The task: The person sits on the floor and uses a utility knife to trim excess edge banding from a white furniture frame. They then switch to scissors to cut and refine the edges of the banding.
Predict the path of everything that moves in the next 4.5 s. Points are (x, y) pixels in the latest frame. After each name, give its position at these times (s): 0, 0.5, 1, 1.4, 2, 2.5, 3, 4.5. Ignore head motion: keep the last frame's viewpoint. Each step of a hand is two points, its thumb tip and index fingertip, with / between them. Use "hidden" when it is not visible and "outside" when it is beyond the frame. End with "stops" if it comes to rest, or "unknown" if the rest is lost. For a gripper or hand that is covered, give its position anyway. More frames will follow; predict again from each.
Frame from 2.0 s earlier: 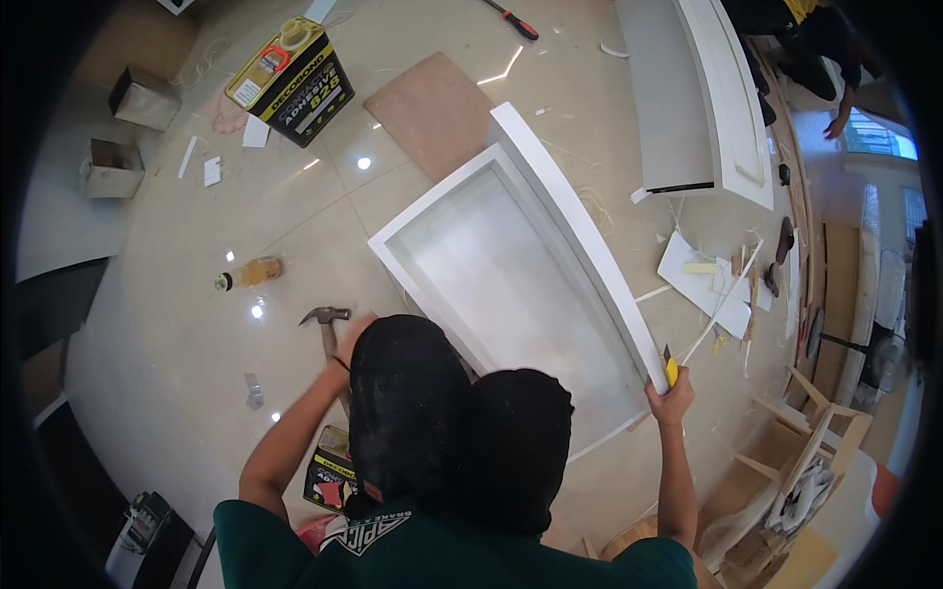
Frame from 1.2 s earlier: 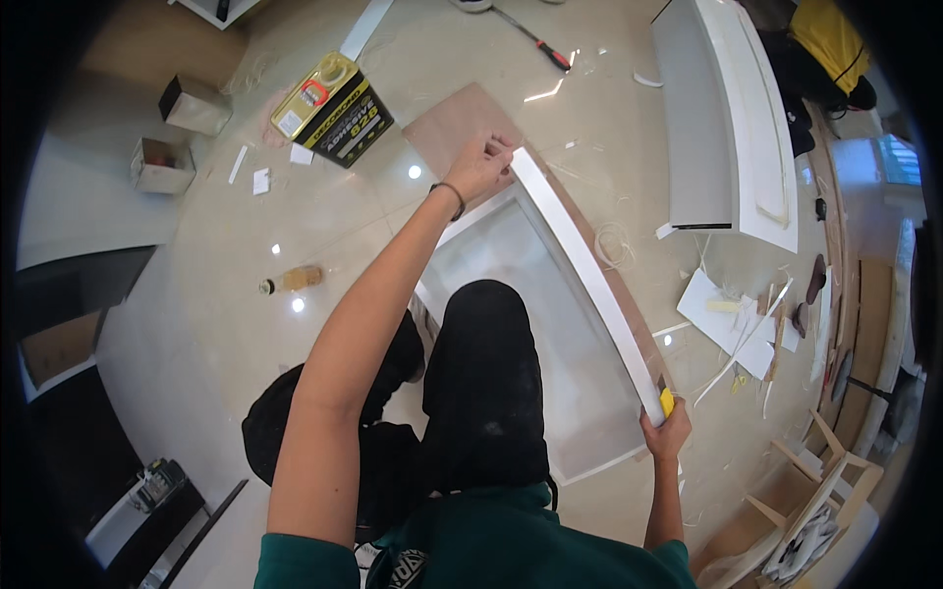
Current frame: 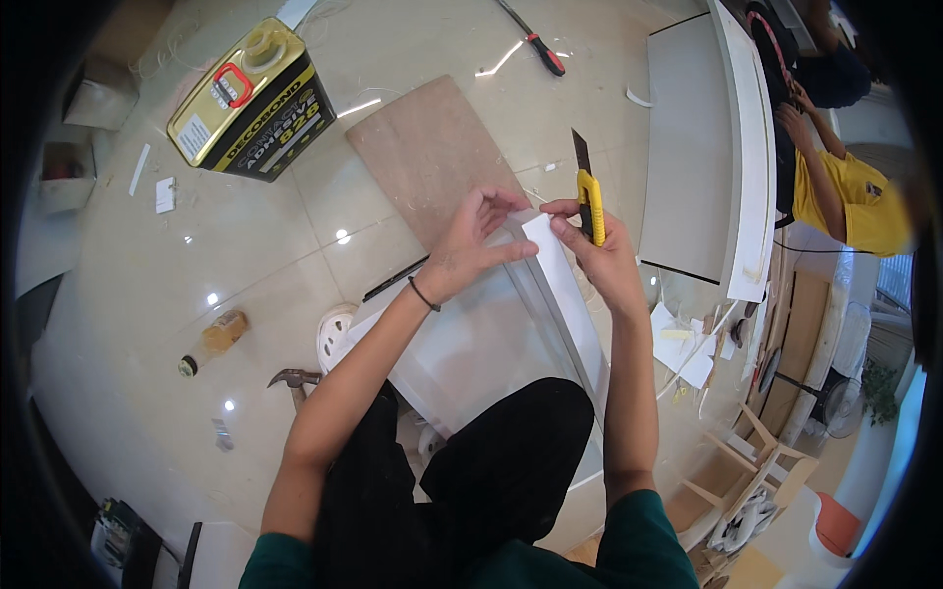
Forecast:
yellow utility knife: (589, 199) (594, 194) (579, 201) (565, 208) (572, 207) (563, 192) (591, 162) (574, 275)
left hand: (530, 247)/(515, 196) (536, 257)/(533, 214) (553, 256)/(534, 215) (545, 255)/(529, 217) (467, 224)/(471, 206) (467, 216)/(473, 204) (516, 234)/(513, 229) (554, 208)/(543, 240)
right hand: (551, 219)/(546, 211) (548, 218)/(548, 212) (542, 234)/(544, 212) (526, 231)/(534, 215) (527, 220)/(533, 222) (537, 212)/(519, 219) (580, 181)/(576, 180) (557, 275)/(567, 243)

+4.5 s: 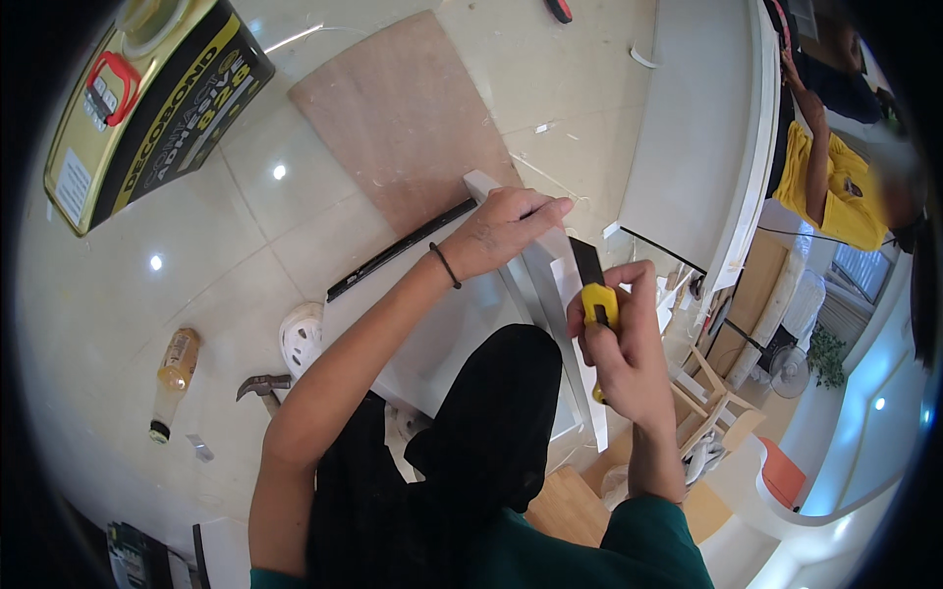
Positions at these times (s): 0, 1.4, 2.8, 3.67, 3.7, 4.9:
yellow utility knife: (598, 312) (541, 337) (533, 319) (508, 334) (509, 332) (503, 316)
left hand: (566, 206)/(543, 234) (529, 350)/(545, 328) (514, 321)/(542, 307) (524, 351)/(526, 307) (523, 348)/(525, 307) (520, 332)/(514, 295)
right hand: (578, 309)/(591, 269) (552, 348)/(483, 352) (541, 324)/(497, 349) (518, 369)/(498, 296) (518, 363)/(501, 291) (506, 328)/(475, 305)

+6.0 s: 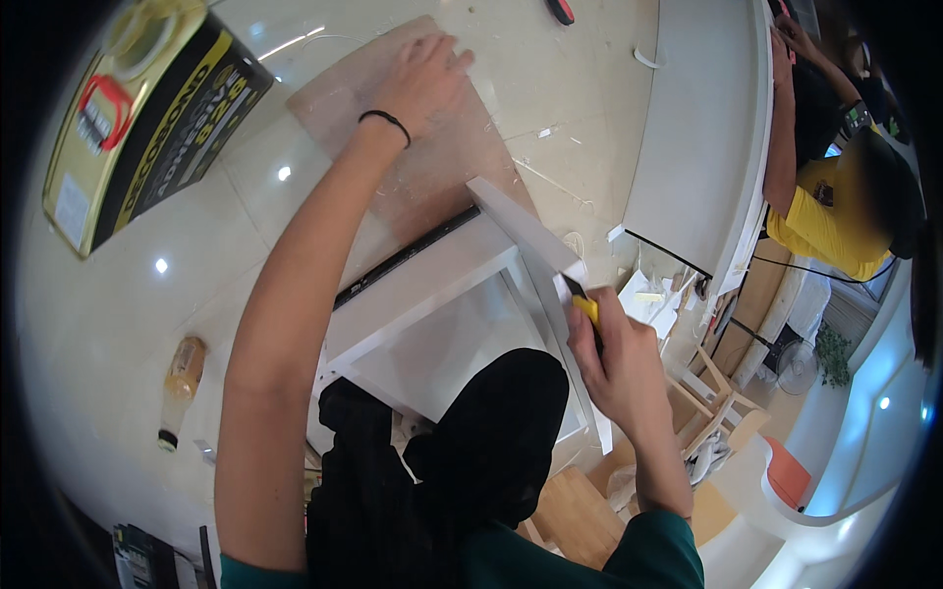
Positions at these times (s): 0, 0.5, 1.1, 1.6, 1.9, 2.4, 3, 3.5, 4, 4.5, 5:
yellow utility knife: (586, 308) (581, 342) (578, 341) (572, 340) (573, 336) (574, 333) (566, 317) (563, 294) (656, 195) (590, 285) (581, 285)
left hand: (456, 81)/(464, 56) (428, 88)/(430, 52) (427, 85)/(430, 50) (426, 83)/(428, 50) (428, 84)/(429, 51) (427, 84)/(428, 50) (433, 84)/(429, 49) (439, 73)/(437, 43) (526, 263)/(527, 245) (544, 240)/(543, 248) (513, 242)/(529, 235)
right hand: (571, 317)/(584, 307) (573, 347)/(578, 324) (568, 348)/(573, 320) (563, 356)/(572, 331) (563, 351)/(572, 328) (561, 347)/(582, 342) (558, 330)/(577, 322) (553, 311)/(570, 299) (644, 204)/(639, 179) (578, 296)/(589, 285) (570, 294)/(588, 284)

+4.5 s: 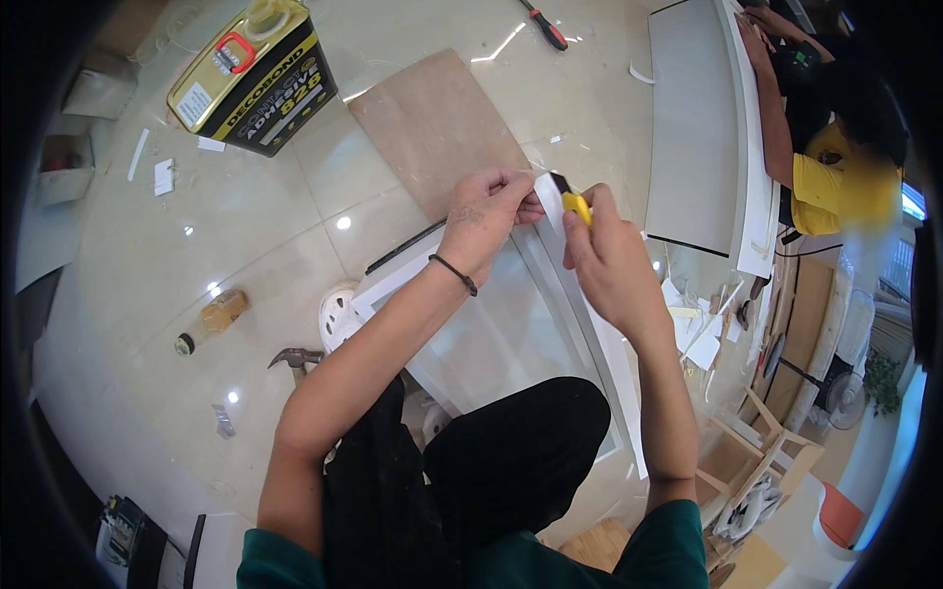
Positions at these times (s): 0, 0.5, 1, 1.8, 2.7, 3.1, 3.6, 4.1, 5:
yellow utility knife: (578, 211) (569, 210) (570, 211) (573, 213) (573, 207) (571, 205) (577, 203) (597, 193) (620, 254)
left hand: (532, 175)/(536, 190) (511, 186)/(527, 185) (545, 217)/(569, 176) (549, 238)/(553, 198) (552, 242)/(553, 198) (551, 241)/(555, 193) (552, 241)/(556, 192) (549, 216)/(544, 190) (549, 244)/(544, 215)
right hand: (565, 217)/(579, 215) (559, 217)/(576, 211) (563, 224)/(575, 204) (562, 223)/(574, 210) (560, 215)/(576, 211) (556, 212)/(575, 212) (563, 213)/(580, 215) (588, 193)/(607, 195) (557, 267)/(605, 254)

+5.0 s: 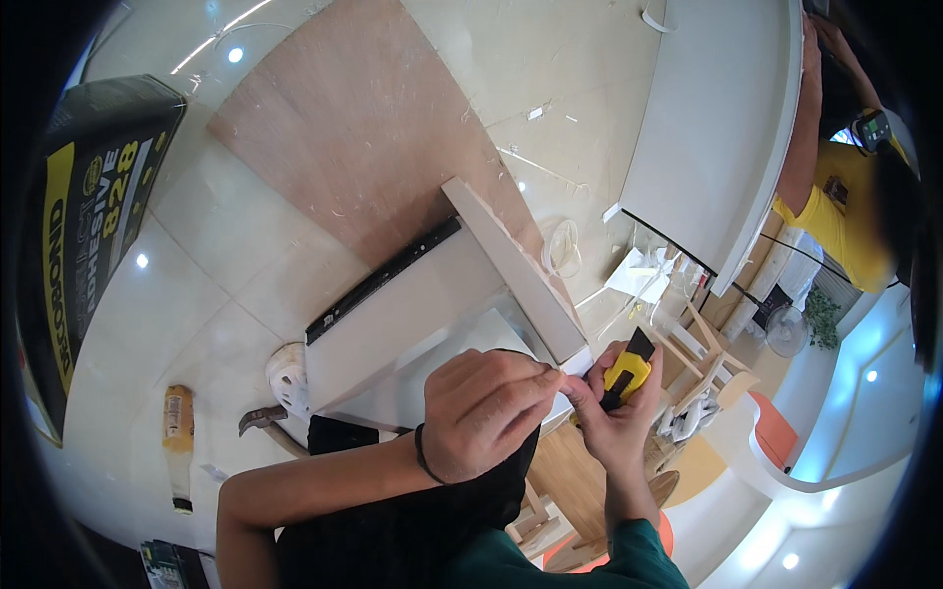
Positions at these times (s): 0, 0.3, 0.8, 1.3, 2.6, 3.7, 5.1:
yellow utility knife: (626, 374) (632, 373) (630, 369) (612, 350) (585, 343) (582, 336) (601, 466)
left hand: (553, 387)/(555, 375) (556, 404)/(559, 386) (552, 384)/(546, 368) (544, 342)/(540, 340) (550, 330)/(543, 328) (555, 334)/(543, 330) (544, 427)/(551, 391)
right hand: (553, 380)/(607, 362) (560, 381)/(617, 362) (557, 372)/(614, 357) (548, 348)/(601, 332) (575, 361)/(598, 347) (571, 355)/(589, 330) (612, 479)/(621, 405)

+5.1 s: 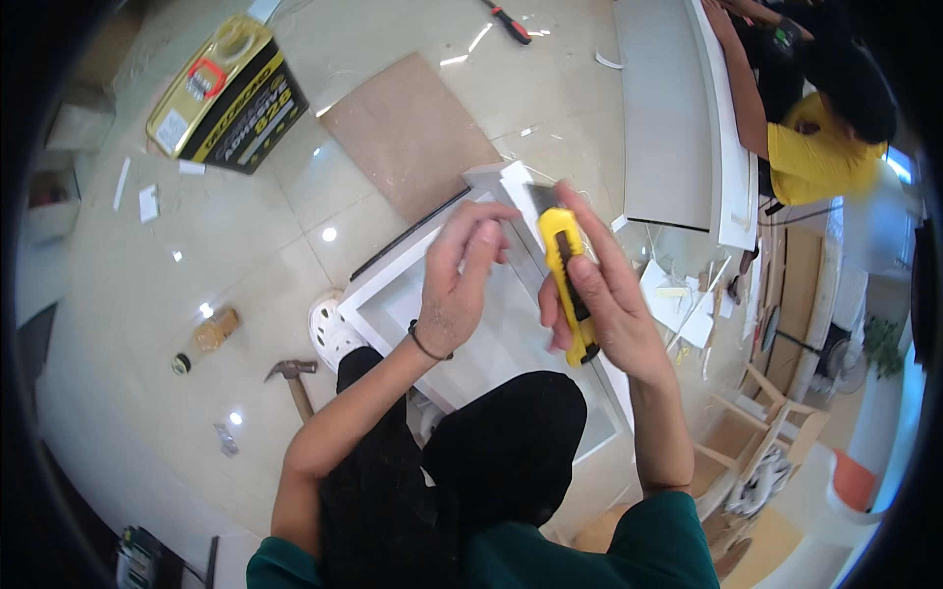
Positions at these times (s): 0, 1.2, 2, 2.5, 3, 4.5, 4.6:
yellow utility knife: (564, 272) (605, 337) (600, 349) (606, 346) (603, 346) (593, 344) (599, 337)
left hand: (502, 233)/(507, 212) (630, 354)/(630, 333) (628, 345)/(615, 339) (636, 367)/(621, 352) (628, 358)/(619, 351) (596, 319)/(592, 306) (578, 303)/(578, 289)
right hand: (570, 265)/(556, 198) (607, 377)/(589, 327) (601, 375)/(574, 350) (599, 378)/(571, 349) (590, 389)/(575, 341) (607, 358)/(586, 326) (610, 354)/(589, 324)

